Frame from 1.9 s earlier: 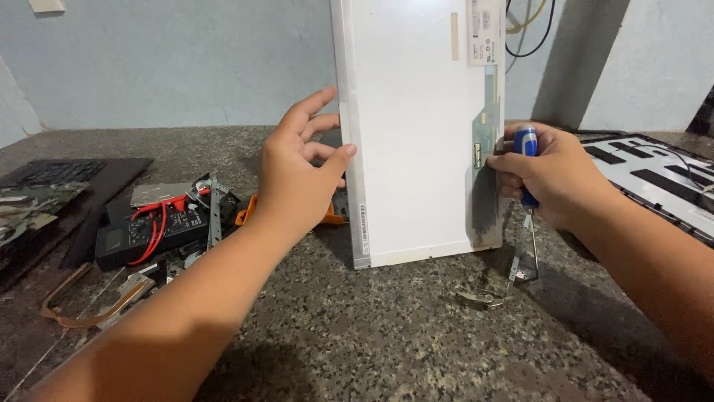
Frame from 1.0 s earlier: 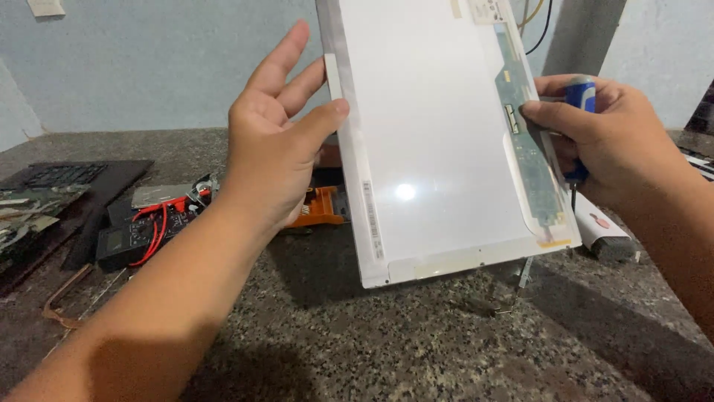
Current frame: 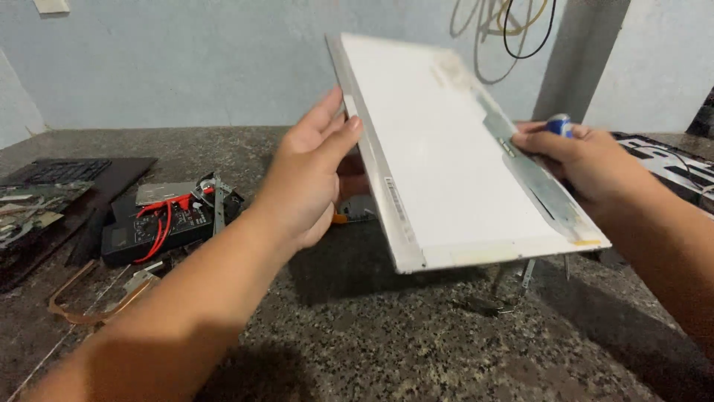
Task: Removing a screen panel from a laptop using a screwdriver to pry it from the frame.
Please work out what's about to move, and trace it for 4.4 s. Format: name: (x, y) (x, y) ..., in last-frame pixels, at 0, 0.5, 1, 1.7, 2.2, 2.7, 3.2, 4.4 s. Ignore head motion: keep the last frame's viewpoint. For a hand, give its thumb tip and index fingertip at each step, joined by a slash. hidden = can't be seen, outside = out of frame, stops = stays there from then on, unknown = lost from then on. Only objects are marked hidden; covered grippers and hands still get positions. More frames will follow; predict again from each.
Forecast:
white-backed LCD screen panel: (444, 140) (446, 156) (449, 158) (450, 169) (436, 164) (435, 154) (436, 146) (453, 171)
blue-handled screwdriver: (559, 134) (550, 139) (552, 137) (571, 124) (582, 121) (588, 126) (601, 129) hidden
left hand: (360, 123)/(339, 91) (357, 142)/(360, 123) (360, 146)/(362, 128) (355, 165)/(342, 141) (344, 157)/(339, 124) (335, 151)/(332, 112) (328, 149)/(325, 104) (365, 190)/(374, 168)
right hand: (518, 141)/(509, 137) (510, 146)/(527, 174) (512, 149)/(521, 177) (530, 136)/(519, 150) (535, 125)/(544, 126) (537, 125)/(553, 123) (545, 124)/(565, 117) (520, 160)/(510, 145)

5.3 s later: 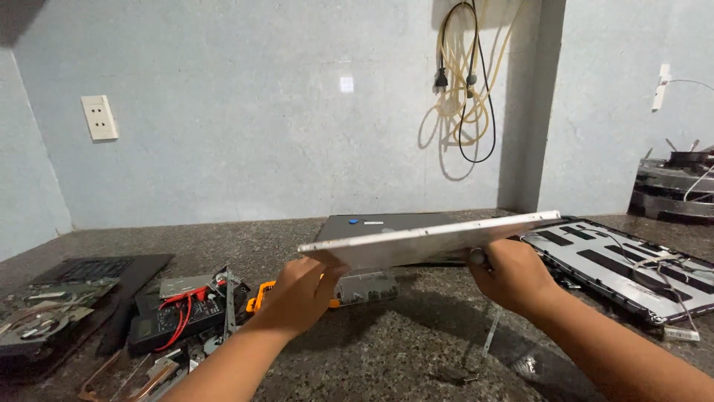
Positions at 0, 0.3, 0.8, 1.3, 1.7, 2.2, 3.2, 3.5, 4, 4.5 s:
white-backed LCD screen panel: (415, 246) (406, 230) (393, 224) (391, 203) (405, 227) (405, 254) (365, 264) (363, 272) (363, 281) (363, 285)
blue-handled screwdriver: (477, 258) (482, 253) (480, 256) (497, 240) (503, 216) (498, 296) (436, 292) (435, 296) (441, 289) (447, 278)
left hand: (338, 268)/(346, 272) (341, 268)/(332, 273) (340, 252)/(327, 264) (333, 237)/(317, 263) (331, 217)/(347, 215) (350, 255)/(362, 234) (332, 264)/(331, 247) (332, 283)/(319, 265) (334, 294)/(316, 274) (375, 311)/(382, 308)
right hand: (476, 258)/(487, 264) (482, 256)/(475, 236) (464, 253)/(458, 209) (467, 236)/(471, 209) (466, 208)/(465, 214) (457, 232)/(468, 250) (444, 240)/(441, 272) (443, 241)/(439, 274) (459, 231)/(452, 262) (478, 226)/(470, 252)

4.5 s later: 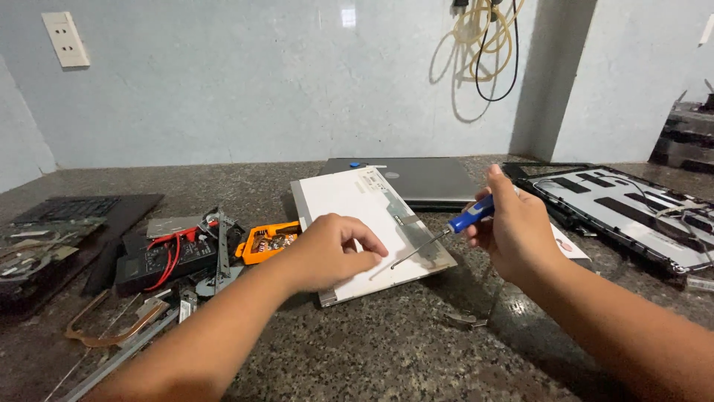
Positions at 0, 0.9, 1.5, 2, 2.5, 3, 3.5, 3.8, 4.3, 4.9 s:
blue-handled screwdriver: (453, 227) (436, 186) (463, 218) (455, 190) (413, 218) (414, 219) (415, 224) (416, 230) (417, 231) (429, 225)
left hand: (372, 261)/(379, 258) (350, 197)/(356, 197) (367, 213)/(370, 210) (355, 201)/(362, 201) (334, 200)/(337, 196) (337, 200)/(340, 196) (340, 205)/(345, 199) (345, 209)/(345, 206) (348, 215)/(349, 211) (353, 223)/(353, 207)
right hand: (494, 169)/(481, 199) (470, 185)/(467, 184) (468, 228)/(471, 223) (460, 208)/(465, 191) (423, 231)/(422, 210) (423, 232)/(421, 211) (426, 233)/(419, 218) (428, 246)/(424, 223) (420, 251)/(425, 225) (438, 230)/(429, 232)

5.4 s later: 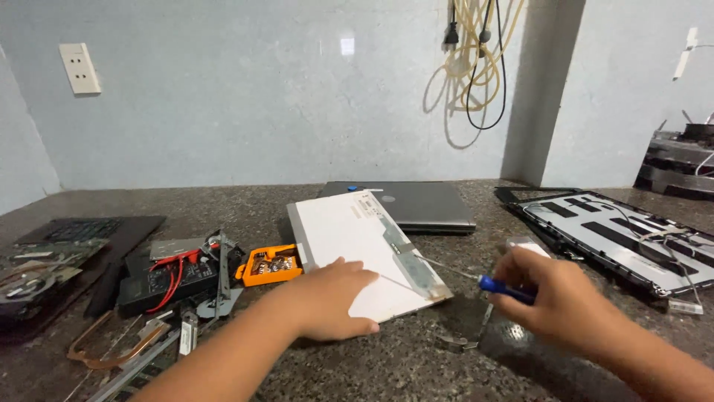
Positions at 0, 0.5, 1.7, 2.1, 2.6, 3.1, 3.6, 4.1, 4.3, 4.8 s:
white-backed LCD screen panel: (357, 250) (364, 226) (341, 237) (341, 237) (341, 239) (338, 240) (337, 238) stops
blue-handled screwdriver: (484, 283) (478, 293) (467, 287) (467, 287) (469, 286) (469, 286) (468, 287) (467, 282) (467, 288) (464, 289)
left hand: (376, 330)/(375, 273) (361, 269)/(379, 251) (352, 278)/(375, 251) (353, 281)/(377, 253) (358, 286)/(380, 259) (360, 291)/(381, 263) (358, 288)/(380, 261) (357, 290)/(381, 262) (359, 290)/(380, 262) (393, 290)/(374, 264)
right hand: (492, 302)/(496, 288) (489, 312)/(494, 297) (479, 308)/(487, 288) (479, 309)/(481, 290) (479, 299)/(476, 282) (481, 296)/(479, 285) (485, 313)/(492, 287) (488, 305)/(486, 282) (474, 303)/(481, 278) (494, 313)/(495, 294)

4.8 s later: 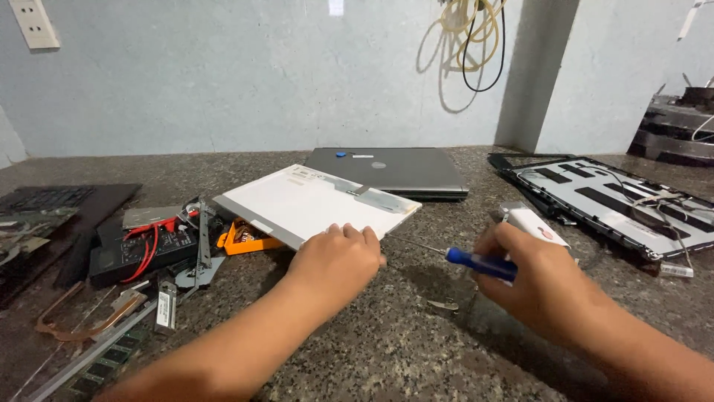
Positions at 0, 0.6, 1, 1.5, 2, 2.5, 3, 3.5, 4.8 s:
left hand: (380, 258)/(361, 232) (339, 254)/(367, 227) (339, 258)/(369, 228) (340, 256)/(368, 228) (340, 264)/(371, 234) (340, 256)/(368, 229) stops
right hand: (482, 280)/(484, 261) (475, 263)/(490, 270) (474, 265)/(478, 257) (463, 273)/(475, 244) (475, 252)/(493, 289) (464, 275)/(474, 258) (474, 290)/(483, 260) (478, 272)/(471, 250) (476, 272)/(479, 257)

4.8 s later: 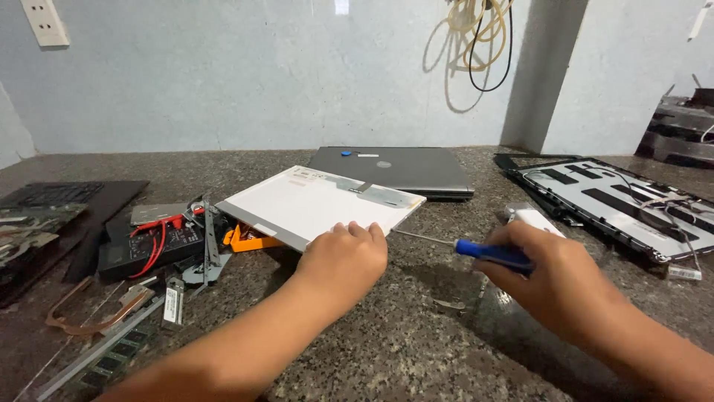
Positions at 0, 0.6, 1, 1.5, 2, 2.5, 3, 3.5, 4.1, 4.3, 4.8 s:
blue-handled screwdriver: (462, 247) (461, 254) (463, 253) (461, 255) (460, 256) (460, 253) (462, 253) (462, 259) (475, 264) (469, 253) (462, 250)
left hand: (346, 256)/(375, 228) (348, 253)/(375, 228) (345, 257)/(375, 229) (347, 257)/(376, 230) (344, 259)/(375, 229) (347, 258)/(375, 230) (346, 258)/(375, 230) (347, 261)/(377, 233) (361, 265)/(385, 242) (348, 254)/(373, 229) (345, 253)/(374, 227)
right hand: (484, 272)/(487, 257) (479, 265)/(489, 283) (483, 257)/(513, 285) (472, 269)/(477, 267) (479, 289)/(486, 262) (483, 284)/(484, 264) (485, 278)/(490, 259) (476, 281)/(480, 268) (504, 285)/(492, 263) (489, 271)/(483, 261) (481, 274)/(474, 245)

